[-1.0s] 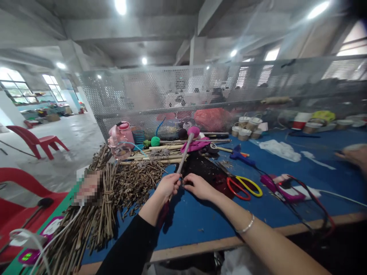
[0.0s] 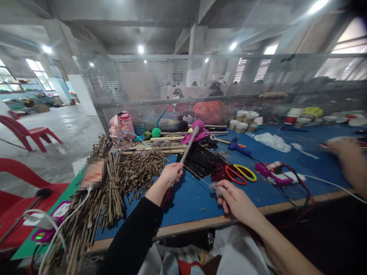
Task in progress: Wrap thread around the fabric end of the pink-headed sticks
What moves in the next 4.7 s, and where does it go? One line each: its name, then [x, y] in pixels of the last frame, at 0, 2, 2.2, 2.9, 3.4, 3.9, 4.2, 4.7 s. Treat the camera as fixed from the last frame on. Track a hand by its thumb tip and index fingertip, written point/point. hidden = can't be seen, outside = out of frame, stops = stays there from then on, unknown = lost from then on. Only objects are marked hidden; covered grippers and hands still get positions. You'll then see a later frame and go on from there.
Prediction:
grey thread with small bundle: [206, 184] [202, 195] [198, 196] [203, 193] [205, 195] [207, 197] stops

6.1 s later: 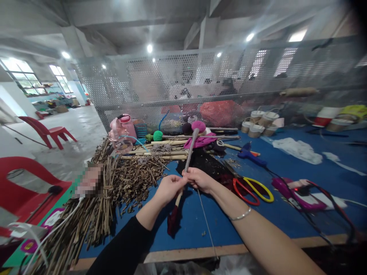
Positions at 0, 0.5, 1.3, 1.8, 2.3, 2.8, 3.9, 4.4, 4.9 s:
pink-headed stick with dark red fabric end: [186, 171] [187, 174] [186, 175] [186, 178] [184, 178] [185, 179] [185, 174] stops
left hand: [188, 180]/[184, 187] [190, 187]/[183, 188] [188, 180]/[188, 186] [188, 181]/[188, 188] [191, 185]/[189, 191] [192, 188]/[190, 192] [191, 188]/[185, 188] [190, 188]/[184, 188] [189, 188]/[181, 180]

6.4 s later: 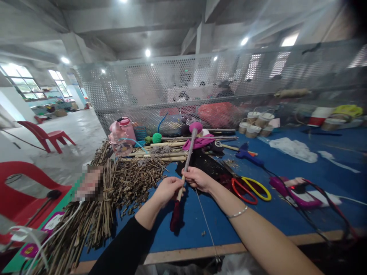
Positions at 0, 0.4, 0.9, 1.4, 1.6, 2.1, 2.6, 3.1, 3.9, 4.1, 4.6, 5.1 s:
left hand: [187, 181]/[183, 186] [187, 181]/[184, 186] [186, 186]/[180, 189] [188, 181]/[181, 185] [187, 183]/[181, 187] [187, 179]/[186, 186] [189, 181]/[187, 187] [192, 186]/[190, 191] [192, 184]/[185, 187] [189, 177]/[186, 182] [187, 181]/[184, 188] [189, 179]/[190, 184]

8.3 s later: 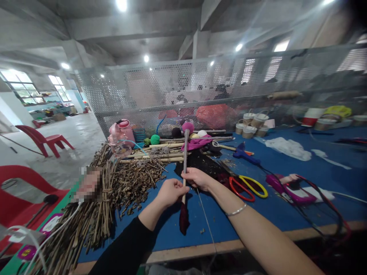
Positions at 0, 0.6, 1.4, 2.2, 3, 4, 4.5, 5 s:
left hand: [191, 188]/[184, 190] [192, 186]/[189, 189] [192, 191]/[185, 192] [191, 185]/[191, 188] [191, 190]/[186, 193] [191, 185]/[187, 188] stops

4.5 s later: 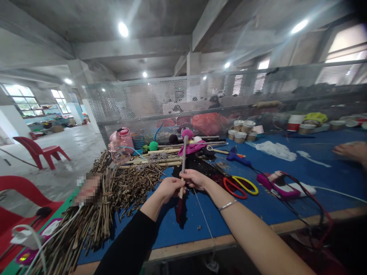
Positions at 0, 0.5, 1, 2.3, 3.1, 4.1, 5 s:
left hand: [187, 182]/[184, 186] [187, 183]/[184, 187] [190, 186]/[187, 189] [188, 184]/[184, 188] [185, 182]/[182, 186] [180, 175]/[183, 191] [186, 177]/[186, 186]

